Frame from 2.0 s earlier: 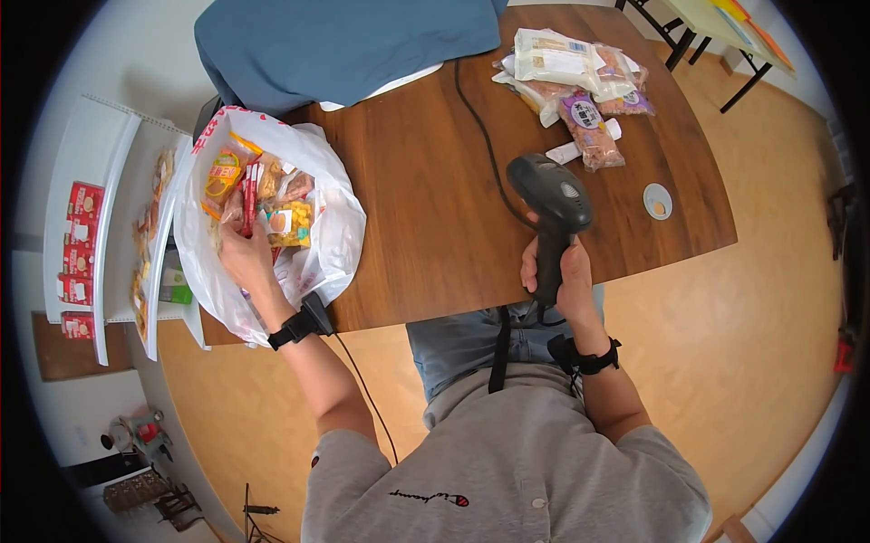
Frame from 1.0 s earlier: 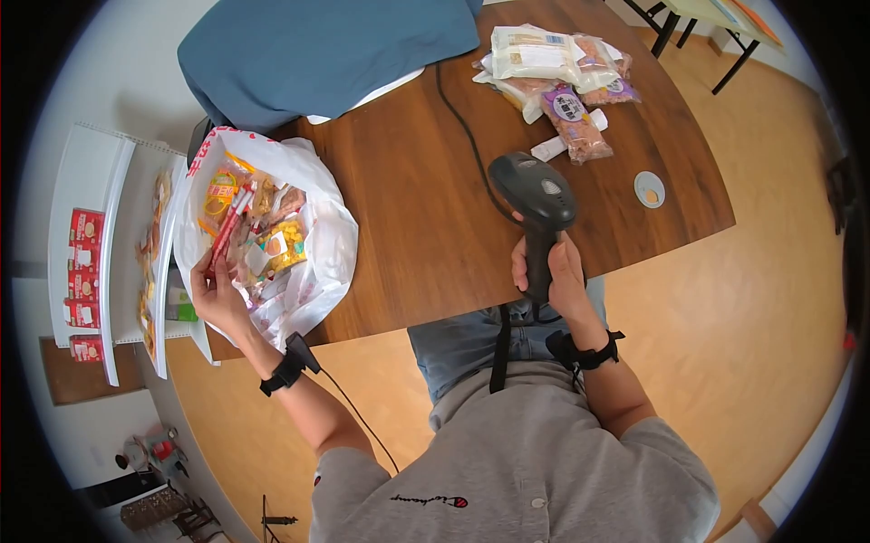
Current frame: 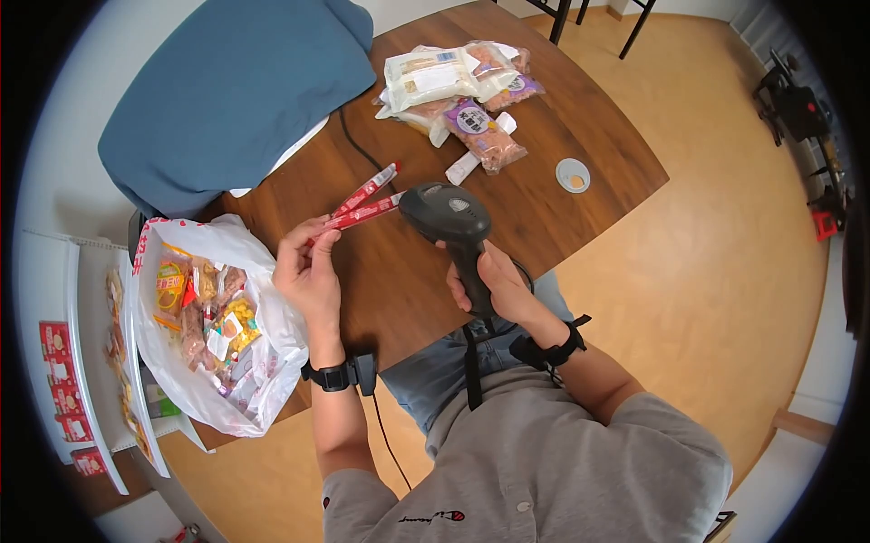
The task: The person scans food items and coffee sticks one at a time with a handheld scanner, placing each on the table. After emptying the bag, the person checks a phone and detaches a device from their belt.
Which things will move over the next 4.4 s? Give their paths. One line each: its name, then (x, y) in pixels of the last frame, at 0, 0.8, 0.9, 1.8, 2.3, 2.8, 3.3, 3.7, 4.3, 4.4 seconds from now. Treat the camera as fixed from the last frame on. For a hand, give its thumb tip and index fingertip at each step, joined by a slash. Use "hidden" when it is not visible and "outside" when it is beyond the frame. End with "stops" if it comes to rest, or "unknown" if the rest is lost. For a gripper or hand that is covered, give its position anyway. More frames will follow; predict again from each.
red coffee stick: (363, 191) (424, 141) (433, 147) (403, 172) stops
red coffee stick: (364, 212) (458, 122) (477, 127) (372, 206) (468, 119) (456, 129) stops
clear bag of yellow snacks with teal label: (234, 327) (234, 327) (234, 327) (234, 327) (234, 327) (234, 327) (234, 327) (228, 348) (341, 208) (345, 209)
left hand: (328, 229)/(319, 224) (396, 122)/(388, 133) (396, 130)/(389, 140) (336, 228)/(332, 226) (415, 129)/(406, 124) (228, 294)/(227, 294) (212, 343)/(198, 353) (222, 367)/(215, 361) (317, 221)/(301, 225) (321, 223)/(305, 231)
right hand: (486, 253)/(442, 245) (492, 255)/(448, 240) (494, 257)/(452, 248) (489, 250)/(442, 242) (493, 251)/(448, 240) (495, 254)/(442, 240) (490, 236)/(440, 233) (494, 218)/(433, 232) (497, 242)/(434, 248) (492, 246)/(434, 250)

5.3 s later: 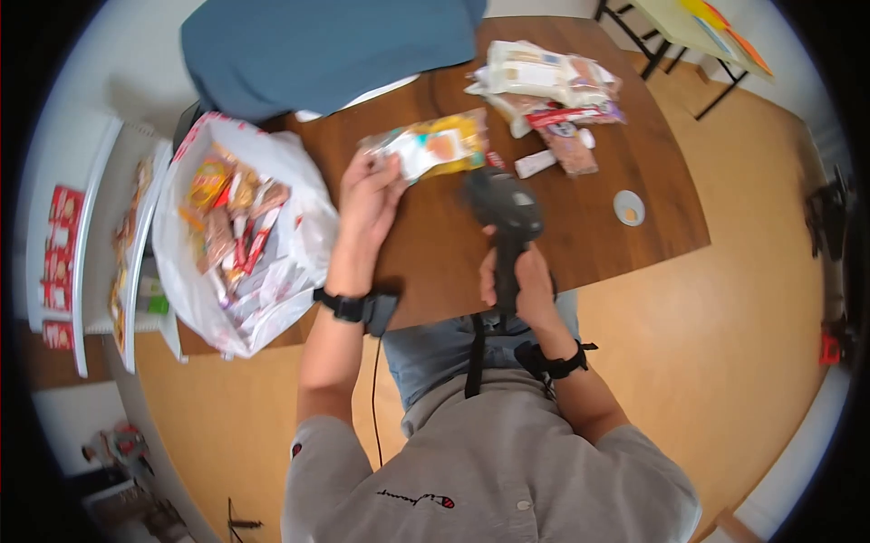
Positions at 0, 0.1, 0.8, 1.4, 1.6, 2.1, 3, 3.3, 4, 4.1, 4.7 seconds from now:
clear bag of yellow snacks with teal label: (428, 147) (446, 128) (479, 156) stops
white and red coffee stick: hidden hidden (249, 264) (259, 245) (296, 195) (429, 162) (464, 104) stops
snack pack with purple label: hidden hidden (217, 234) (217, 234) (217, 234) (217, 234) (217, 234) (214, 228) (399, 139) (421, 147) (427, 171)
left hand: (396, 154)/(394, 137) (413, 139)/(413, 122) (283, 247)/(278, 246) (250, 257)/(249, 256) (254, 216)/(263, 211) (387, 164)/(396, 168) (402, 149)/(402, 137) (220, 232)/(192, 233) (377, 157)/(380, 144) (389, 148)/(408, 145) (391, 153)/(425, 171)

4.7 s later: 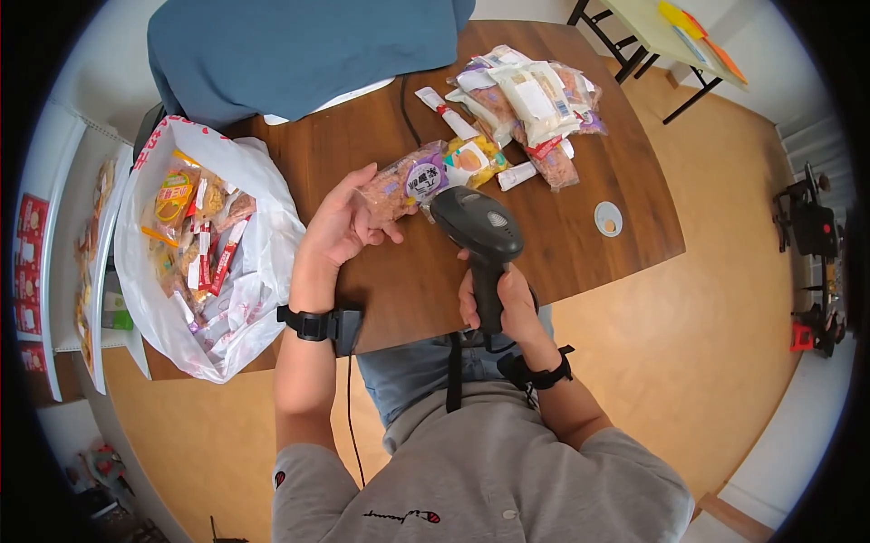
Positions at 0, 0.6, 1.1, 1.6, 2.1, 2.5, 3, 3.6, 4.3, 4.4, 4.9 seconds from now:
snack pack with purple label: (405, 183) (375, 120) stops
red coffee stick: (227, 255) (227, 255) (227, 255) (233, 246) (317, 189) (401, 178) (372, 136) (438, 140) stops
red coffee stick: (204, 258) (204, 258) (204, 258) (204, 258) (204, 258) (204, 258) (204, 258) (189, 248) (171, 236) (236, 182) (398, 170)
left hand: (369, 165)/(403, 184) (389, 151)/(399, 143) (205, 273)/(199, 267) (226, 280)/(213, 277) (285, 224)/(277, 223) (373, 188)/(366, 186) (360, 155)/(353, 160) (212, 231)/(205, 228) (163, 257)/(169, 255) (206, 218)/(212, 213) (356, 179)/(361, 178)
right hand: (513, 274)/(460, 251) (517, 271)/(464, 245) (522, 268)/(464, 241) (524, 272)/(468, 244) (517, 273)/(466, 244) (522, 270)/(471, 244) stops

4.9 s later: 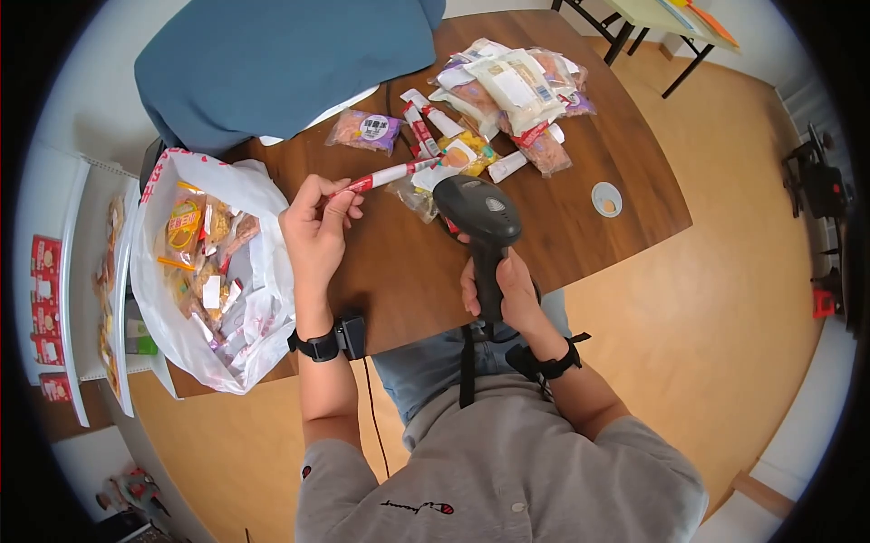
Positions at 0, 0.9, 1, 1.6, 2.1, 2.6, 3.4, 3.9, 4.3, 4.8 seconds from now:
red coffee stick: (387, 175) (409, 130) (402, 125) stops
clear pack of golden snacks: (216, 223) (216, 223) (216, 223) (216, 223) (212, 217) (346, 154) (390, 132) (448, 140) stops
clear pack with brown snack bar: (241, 233) (241, 233) (241, 233) (241, 233) (241, 233) (241, 233) (241, 233) (240, 231) (240, 229) (205, 232)
left hand: (345, 189)/(349, 188) (389, 196)/(393, 170) (375, 194)/(380, 172) (205, 255)/(197, 253) (230, 224)/(203, 222) (292, 149)/(335, 143) (362, 149)/(383, 139) (212, 196)/(207, 184) (256, 220)/(210, 222) (215, 222)/(187, 224)

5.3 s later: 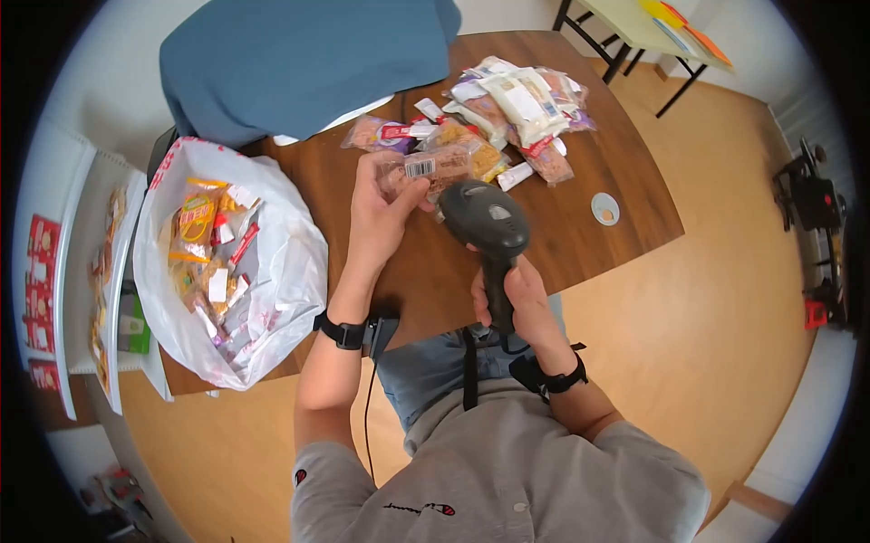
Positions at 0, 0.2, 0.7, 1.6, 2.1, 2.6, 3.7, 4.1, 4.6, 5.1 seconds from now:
black handheld barcode scanner: (488, 235) (480, 228) (486, 220) (495, 203) (463, 177) (501, 197) (493, 203) (515, 202) (471, 214) (493, 211)
clear pack with brown snack bar: (426, 168) (432, 164) (351, 150) (479, 128) stops
white and teal snack packet: hidden hidden hidden hidden (222, 205) (260, 156) (363, 138) (433, 106) stops
orange-edged bread packet: (196, 220) (196, 220) (196, 220) (196, 220) (196, 220) (196, 220) (196, 220) (196, 220) (227, 212) (209, 212)
left hand: (419, 181)/(404, 155) (429, 190)/(411, 146) (346, 162)/(332, 151) (238, 207)/(226, 204) (230, 203)/(223, 193) (220, 188)/(230, 177) (357, 154)/(365, 137) (456, 138)/(474, 139) (228, 223)/(204, 221) (226, 219)/(198, 213)
right hand: (513, 269)/(475, 243) (503, 262)/(467, 235) (513, 256)/(473, 224) (537, 229)/(476, 210) (493, 200)/(446, 196) (545, 210)/(483, 211) (535, 219)/(469, 220) (554, 222)/(489, 221) (517, 225)/(449, 228) (533, 227)/(467, 226)

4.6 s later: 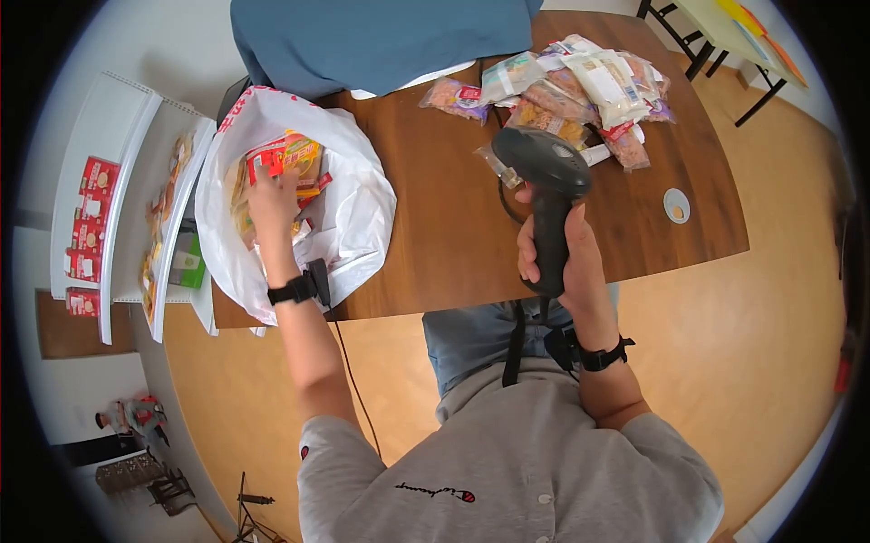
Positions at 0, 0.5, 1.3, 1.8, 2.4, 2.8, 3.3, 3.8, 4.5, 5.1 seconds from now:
black handheld barcode scanner: (545, 183) (567, 183) (553, 189) (513, 208) (530, 203) (532, 200) (500, 209) (522, 207) (543, 202) (519, 197)
orange-edged bread packet: (298, 159) (279, 157) (457, 134) (451, 138) (485, 78) (544, 64) stops
clear pack with brown snack bar: hidden hidden hidden hidden hidden hidden (254, 243) (254, 252) (459, 107) (455, 152)
left hand: (297, 168)/(273, 165) (295, 164)/(267, 156) (418, 129)/(457, 128) (417, 133)/(445, 134) (464, 75)/(481, 73) (495, 111)/(500, 101) (266, 239)/(253, 234) (275, 264)/(241, 256) (424, 116)/(460, 116) (419, 137)/(456, 149)
right hand: (589, 200)/(522, 195) (606, 205)/(539, 195) (580, 216)/(535, 209) (543, 235)/(501, 225) (557, 235)/(517, 227) (554, 233)/(519, 229) (536, 231)/(490, 223) (555, 232)/(509, 225) (576, 229)/(527, 220) (539, 221)/(514, 224)

